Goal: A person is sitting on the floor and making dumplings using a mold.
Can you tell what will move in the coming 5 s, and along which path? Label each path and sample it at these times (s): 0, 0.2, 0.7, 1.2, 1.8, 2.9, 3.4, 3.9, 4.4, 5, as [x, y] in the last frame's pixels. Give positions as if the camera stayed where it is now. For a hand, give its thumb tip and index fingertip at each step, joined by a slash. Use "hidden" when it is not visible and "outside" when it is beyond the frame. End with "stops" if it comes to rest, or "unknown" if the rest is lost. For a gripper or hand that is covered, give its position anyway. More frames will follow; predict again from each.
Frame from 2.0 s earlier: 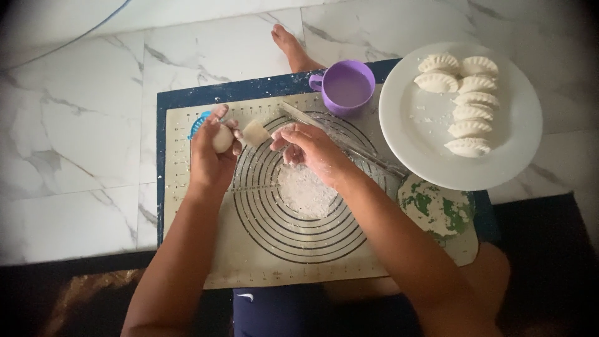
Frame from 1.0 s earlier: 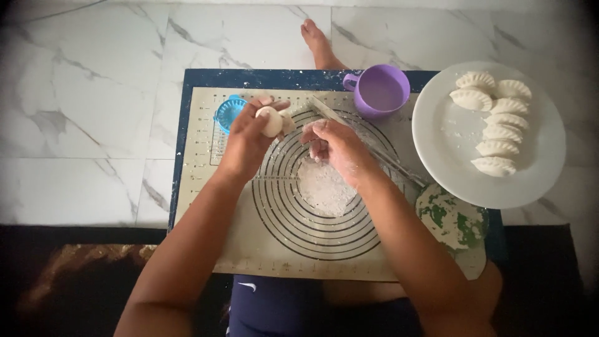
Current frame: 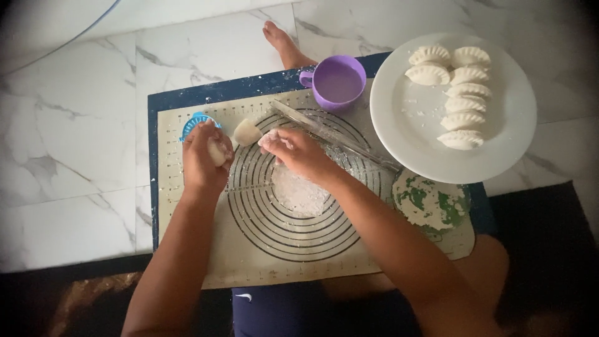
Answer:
round piece of white dough: [217, 151] [219, 151] [217, 151] [218, 149] [218, 151] [217, 152] [214, 122] [205, 151] [206, 130] [198, 151]
left hand: [208, 122]/[213, 137] [210, 122]/[218, 137] [207, 121]/[215, 136] [207, 123]/[214, 138] [207, 121]/[214, 137] [207, 122]/[214, 137] [199, 119]/[213, 102] [181, 117]/[200, 142] [187, 117]/[214, 104] [172, 122]/[187, 136]

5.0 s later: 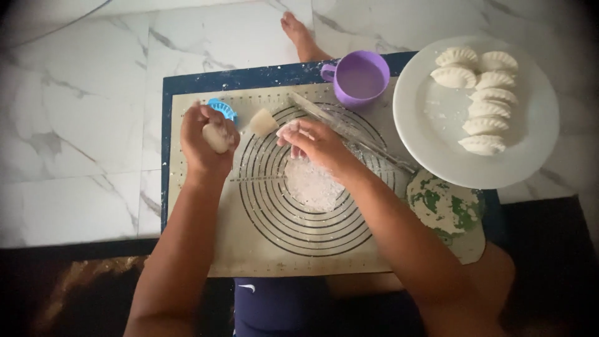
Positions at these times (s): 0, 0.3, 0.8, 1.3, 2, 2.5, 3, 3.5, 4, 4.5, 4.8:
round piece of white dough: [216, 137] [222, 114] [217, 129] [216, 130] [212, 114] [214, 130] [225, 116] [222, 139] [233, 115] [221, 143] [227, 115]
left hand: [192, 105]/[206, 120] [207, 104]/[218, 92] [202, 106]/[213, 114] [204, 105]/[214, 114] [189, 101]/[213, 93] [195, 104]/[209, 113] [201, 101]/[228, 95] [212, 108]/[220, 128] [216, 105]/[228, 95] [201, 111]/[215, 128] [209, 113]/[215, 99]
right hand: [285, 134]/[281, 135] [282, 137]/[277, 138] [282, 140]/[279, 146] stops

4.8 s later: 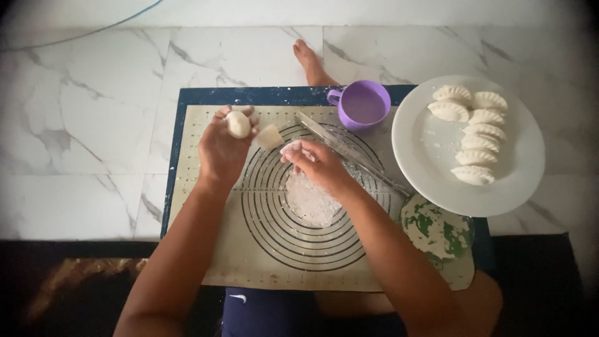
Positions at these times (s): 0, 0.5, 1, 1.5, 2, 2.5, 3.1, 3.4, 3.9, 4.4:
round piece of white dough: [239, 124] [231, 143] [224, 131] [228, 130] [223, 133] [233, 135] [272, 137] [283, 151] [285, 153] [289, 147]
left hand: [223, 120]/[229, 109] [209, 114]/[225, 117] [200, 114]/[214, 108] [218, 114]/[224, 113] [198, 111]/[218, 113] [223, 114]/[230, 116] [268, 138]/[271, 114] [286, 154]/[284, 120] stops
right hand: [285, 153]/[282, 156] [293, 152]/[289, 153] [285, 153]/[282, 155] [281, 156]/[280, 159] [286, 156]/[285, 159] [285, 157]/[284, 157] [281, 161]/[291, 131] [282, 166]/[282, 138] [284, 163]/[287, 137] [283, 163]/[291, 129]

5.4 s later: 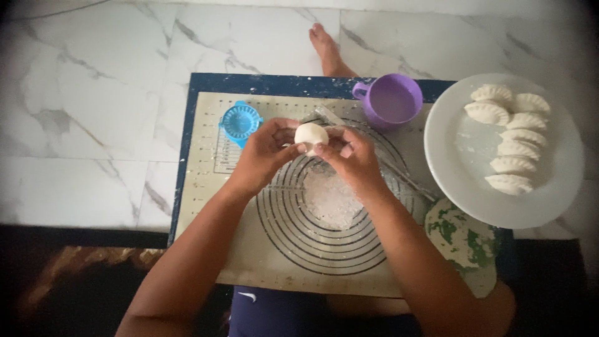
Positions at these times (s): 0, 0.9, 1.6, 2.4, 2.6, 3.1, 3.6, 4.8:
round piece of white dough: [311, 139] [314, 147] [316, 145] [318, 143] [319, 144] [317, 144] [317, 150] [315, 156]
left hand: [306, 150]/[299, 123] [314, 154]/[313, 137] [311, 156]/[304, 129] [312, 155]/[303, 128] [311, 155]/[303, 132] [316, 158]/[304, 124] [315, 161]/[307, 132] [313, 160]/[307, 129]
right hand: [310, 147]/[318, 139] [312, 152]/[315, 144] [313, 143]/[320, 143] [318, 139]/[320, 134] [311, 142]/[317, 140] [315, 139]/[320, 139] [313, 149]/[321, 152] [313, 147]/[319, 151]

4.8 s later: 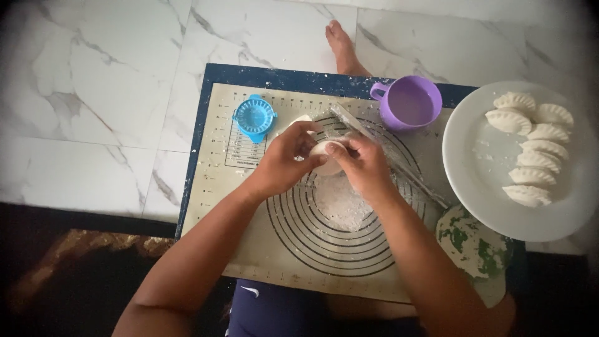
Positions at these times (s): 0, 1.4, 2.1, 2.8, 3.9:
round piece of white dough: [327, 156] [332, 151] [330, 154] [327, 154] [344, 139]
left hand: [325, 160]/[320, 128] [326, 158]/[316, 118] [324, 158]/[314, 124] [324, 161]/[319, 125] [295, 128]/[294, 107]
right hand: [325, 147]/[331, 151] [335, 137]/[334, 145] [330, 138]/[327, 138] [324, 143]/[332, 149] [358, 121]/[349, 121]

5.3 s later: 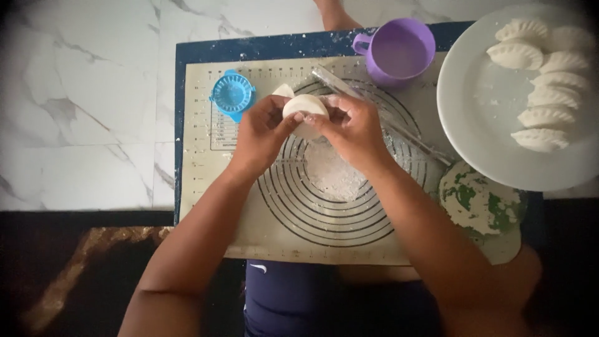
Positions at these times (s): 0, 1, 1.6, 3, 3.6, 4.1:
round piece of white dough: [305, 115] [309, 121] [309, 121] [312, 127] [316, 126] [317, 131]
left hand: [302, 117]/[296, 107] [301, 115]/[298, 111] [301, 116]/[300, 112] [305, 120]/[301, 120] stops
right hand: [307, 117]/[313, 107] [308, 112]/[313, 113] [310, 105]/[314, 113] [305, 114]/[314, 123] [306, 112]/[315, 122] [305, 120]/[313, 119]

